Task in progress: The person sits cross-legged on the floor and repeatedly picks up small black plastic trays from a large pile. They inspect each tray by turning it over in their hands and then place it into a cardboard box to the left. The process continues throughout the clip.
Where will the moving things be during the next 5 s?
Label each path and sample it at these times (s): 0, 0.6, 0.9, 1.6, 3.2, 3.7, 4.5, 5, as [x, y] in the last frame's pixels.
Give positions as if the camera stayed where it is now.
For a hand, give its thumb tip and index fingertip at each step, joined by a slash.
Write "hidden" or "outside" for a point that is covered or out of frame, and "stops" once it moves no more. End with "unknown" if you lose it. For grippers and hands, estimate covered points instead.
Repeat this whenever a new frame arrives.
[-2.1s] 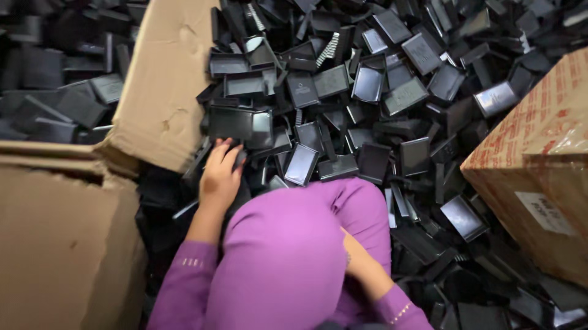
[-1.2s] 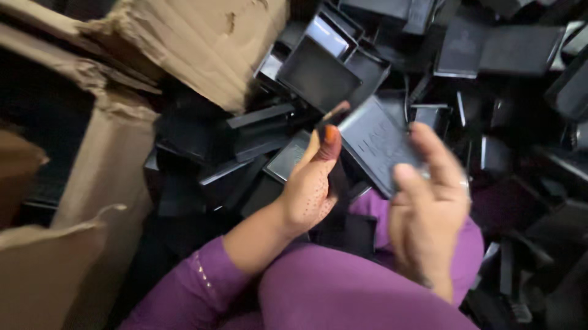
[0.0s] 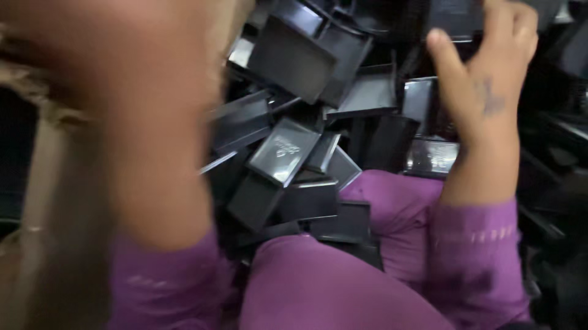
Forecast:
black plastic tray: [456, 16] [329, 60] [442, 38] [465, 47] hidden hidden hidden hidden
stack of ribbed black plastic trays: hidden hidden hidden hidden hidden [395, 55] [303, 61] [315, 66]
left hand: [211, 17]/outside [356, 67]/[324, 20] [368, 116]/[331, 46] [346, 23]/[353, 15] [342, 48]/[304, 14] [398, 129]/[353, 8] [257, 19]/[273, 5] [314, 29]/outside
right hand: [435, 55]/[478, 3] [324, 110]/[325, 79] [467, 46]/[445, 9] [435, 84]/[493, 24] unknown

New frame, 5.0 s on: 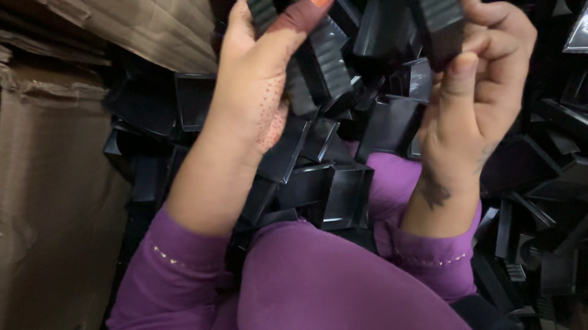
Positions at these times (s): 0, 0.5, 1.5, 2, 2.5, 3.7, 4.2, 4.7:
stack of ribbed black plastic trays: [308, 60] [300, 49] [368, 109] [368, 114] hidden hidden hidden hidden
ribbed black plastic tray: hidden hidden hidden hidden hidden hidden [234, 18] [281, 44]
left hand: [308, 21]/outside [302, 21]/outside [375, 105]/[389, 53] [379, 116]/[383, 55] outside [420, 76]/[395, 33] outside outside
right hand: [429, 63]/[430, 61] [352, 115]/[393, 57] [400, 197]/[446, 36] [374, 193]/[413, 45] [387, 63]/[435, 10] [456, 120]/[434, 43] [355, 72]/[383, 26] [307, 84]/[314, 33]

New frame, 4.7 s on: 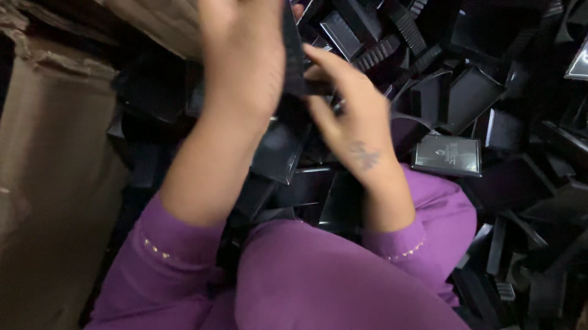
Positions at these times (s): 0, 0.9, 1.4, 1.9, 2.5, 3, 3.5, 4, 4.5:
ribbed black plastic tray: [292, 50] [406, 91] hidden hidden hidden hidden hidden hidden hidden
stack of ribbed black plastic trays: hidden hidden hidden [394, 60] [385, 75] [351, 87] [352, 91] [407, 100] [291, 75]
left hand: outside [381, 78]/[372, 23] unknown
right hand: [314, 93]/[325, 43] [441, 104]/[436, 49] [316, 155]/[360, 64] [407, 59]/[399, 38] [464, 45]/[499, 18] unknown

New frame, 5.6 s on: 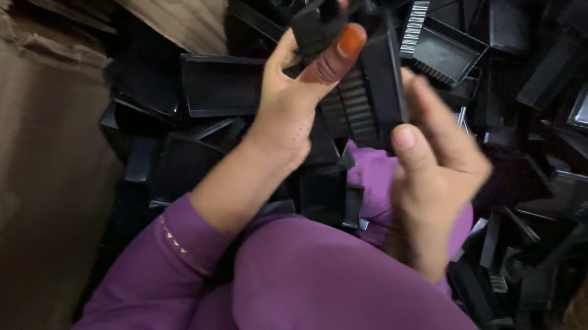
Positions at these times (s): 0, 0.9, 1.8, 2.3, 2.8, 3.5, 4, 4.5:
stack of ribbed black plastic trays: [360, 82] [382, 118] [427, 176] hidden hidden hidden hidden hidden
ribbed black plastic trays: hidden hidden hidden hidden [290, 54] [344, 91] [324, 76] [315, 73]
left hand: [341, 53]/[333, 19] [393, 108]/[382, 57] [412, 189]/[409, 138] [332, 24]/outside outside [367, 88]/[345, 46] [335, 113]/[312, 44] [331, 113]/[297, 38]
right hand: [402, 131]/[426, 87] [388, 178]/[449, 113] [565, 178]/[508, 147] [515, 123]/[513, 105] [327, 124]/[335, 97] [371, 115]/[397, 79] [316, 135]/[362, 57] [308, 156]/[336, 75]

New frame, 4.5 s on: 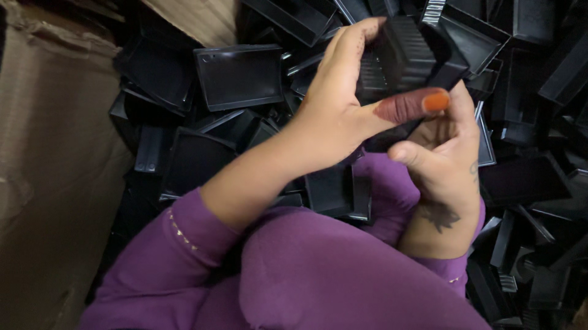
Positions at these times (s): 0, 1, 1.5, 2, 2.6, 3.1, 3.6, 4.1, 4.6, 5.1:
ribbed black plastic trays: [406, 69] [411, 101] hidden hidden hidden hidden hidden hidden hidden hidden
ribbed black plastic tray: hidden hidden [269, 9] [292, 37] [385, 136] [382, 131] [377, 141] [398, 115] hidden hidden
left hand: [420, 111]/[386, 31] [416, 126]/[393, 81] outside outside [401, 76]/[418, 102] [396, 77]/[414, 92] [410, 73]/[411, 117] [407, 147]/[402, 126] [392, 54]/[364, 26] [319, 36]/outside
right hand: [398, 156]/[423, 71] [383, 122]/[428, 75] [370, 136]/[388, 90] [399, 120]/[413, 79] [409, 137]/[438, 72] [359, 170]/[421, 74] [362, 185]/[422, 83] [366, 166]/[426, 69] [424, 125]/[471, 63] [410, 96]/[437, 79]

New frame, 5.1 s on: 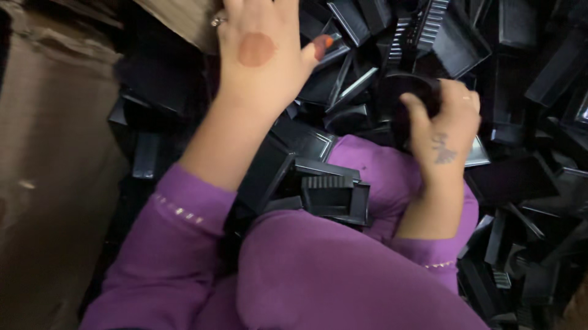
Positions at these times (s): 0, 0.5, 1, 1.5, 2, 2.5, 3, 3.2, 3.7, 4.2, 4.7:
ribbed black plastic tray with lettering: hidden [312, 28] [396, 103] [379, 111] [372, 120] [372, 86] [368, 91] [361, 114] [353, 88] hidden hidden
notched black plastic tray: [409, 101] [470, 109] [519, 144] [409, 101] [419, 92] [423, 94] [398, 103] [379, 126] [373, 106] hidden hidden
left hand: [318, 44]/outside [314, 50]/[291, 42] [353, 145]/[378, 57] [375, 172]/[398, 79] [353, 158]/[374, 73] [370, 147]/[370, 47] [368, 151]/[369, 55] [366, 143]/[354, 80] [374, 121]/[328, 60] [95, 51]/outside [380, 94]/[341, 33]
right hand: [405, 100]/[430, 85] [498, 102]/[473, 89] outside/[555, 79] [425, 101]/[400, 70] [455, 96]/[425, 80] [374, 155]/[402, 81] [360, 159]/[379, 96] [366, 158]/[368, 108] [343, 139]/[363, 116] [414, 109]/[451, 73] [372, 122]/[393, 109]

